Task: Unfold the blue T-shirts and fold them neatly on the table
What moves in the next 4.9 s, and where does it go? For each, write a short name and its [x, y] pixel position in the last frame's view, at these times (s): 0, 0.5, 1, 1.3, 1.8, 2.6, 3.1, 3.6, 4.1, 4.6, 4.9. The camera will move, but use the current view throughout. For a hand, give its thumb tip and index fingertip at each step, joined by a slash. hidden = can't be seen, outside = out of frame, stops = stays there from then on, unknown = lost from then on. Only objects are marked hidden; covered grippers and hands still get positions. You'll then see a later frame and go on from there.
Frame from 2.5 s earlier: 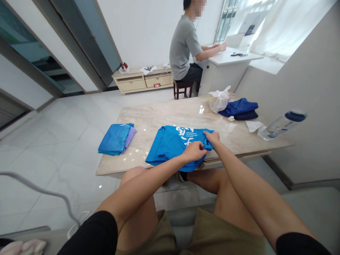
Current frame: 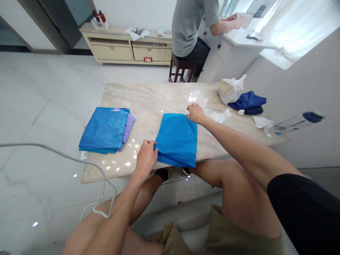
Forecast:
bright azure T-shirt: [177, 140] [177, 141] [175, 145] [176, 149] [181, 149] [184, 145] [177, 144] [175, 145] [175, 145] [237, 131] [247, 127]
left hand: [156, 148]/[157, 143] [157, 156]/[160, 158] [160, 145]/[155, 141] [170, 144]/[166, 148] [173, 143]/[168, 145] [161, 134]/[156, 135] [170, 155]/[171, 152] [166, 155]/[166, 155] [156, 147]/[156, 146] [153, 147]/[151, 147] [156, 149]/[154, 148]
right hand: [186, 115]/[186, 112] [186, 160]/[186, 156] [188, 140]/[193, 140] [184, 148]/[189, 145] [193, 141]/[196, 138] [194, 114]/[199, 117] [189, 132]/[192, 130] [182, 138]/[186, 138] [184, 139]/[186, 135] [246, 138]/[256, 135] [233, 136]/[240, 130]

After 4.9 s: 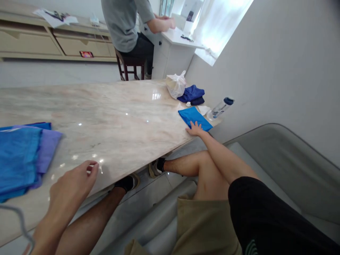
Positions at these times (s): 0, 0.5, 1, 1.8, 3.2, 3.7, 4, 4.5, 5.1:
blue Yantai Marathon T-shirt: [17, 159] [17, 159] outside [39, 152] [98, 163] [124, 126] outside [125, 123] [132, 133]
left hand: [96, 168]/[96, 167] [104, 153]/[100, 147] [28, 178]/[8, 174] outside outside unknown
right hand: [185, 128]/[191, 121] [170, 129]/[173, 119] [135, 148]/[136, 142] [107, 152]/[100, 129] [141, 139]/[138, 141] [156, 76]/[147, 73] outside [171, 138]/[164, 136] [177, 151]/[172, 151]

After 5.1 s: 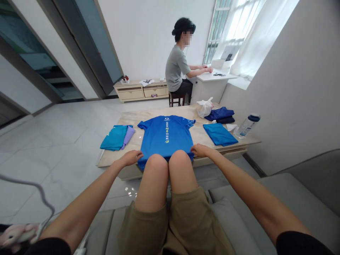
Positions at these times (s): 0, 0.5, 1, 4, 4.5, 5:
blue Yantai Marathon T-shirt: [166, 137] [166, 138] [167, 135] [151, 146] [151, 144] [150, 133]
left hand: [143, 156]/[142, 158] [153, 148]/[152, 143] [154, 131]/[152, 127] [154, 126]/[155, 127] [164, 126]/[163, 129] [129, 116]/[137, 115]
right hand: [193, 153]/[190, 153] [181, 146]/[182, 140] [175, 128]/[178, 124] [157, 134]/[154, 137] [165, 137]/[162, 130] [166, 124]/[167, 127]

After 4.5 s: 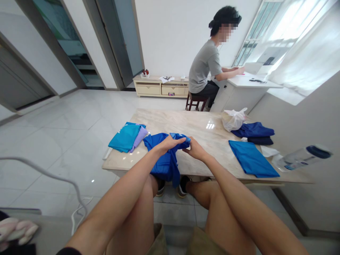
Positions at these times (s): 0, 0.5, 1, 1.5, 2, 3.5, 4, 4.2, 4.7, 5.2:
blue Yantai Marathon T-shirt: [165, 156] [166, 142] [167, 156] [178, 149] [180, 153] [173, 192] [179, 204] [188, 207] [185, 204] [186, 196]
left hand: [188, 139]/[184, 141] [146, 118]/[156, 118] [128, 123]/[135, 119] [122, 118]/[131, 115] [117, 111]/[129, 116] [113, 163]/[111, 164] [103, 191]/[109, 179] [97, 211]/[109, 190] [131, 197]/[132, 190] [150, 188]/[145, 189]
right hand: [183, 149]/[180, 139] [188, 134]/[187, 138] [192, 174]/[194, 167] [222, 123]/[217, 120] [226, 124]/[226, 132] [246, 158]/[247, 170] [255, 174]/[251, 178] [280, 176]/[266, 174] [249, 196]/[240, 182] [230, 177]/[230, 182]

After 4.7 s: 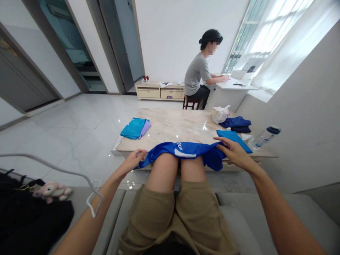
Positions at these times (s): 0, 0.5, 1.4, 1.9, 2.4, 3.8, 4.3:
blue Yantai Marathon T-shirt: [181, 150] [181, 151] [180, 134] [177, 141] [178, 135] [180, 134] [180, 131]
left hand: [148, 149]/[146, 153] [158, 149]/[154, 155] [115, 127]/[115, 124] [109, 126]/[114, 127] [152, 120]/[151, 117] [164, 136]/[163, 132] [172, 130]/[172, 131]
right hand: [216, 143]/[214, 141] [209, 140]/[210, 145] [234, 125]/[233, 120] [232, 137]/[229, 137] [198, 120]/[200, 117] [195, 136]/[195, 132] [190, 130]/[190, 130]

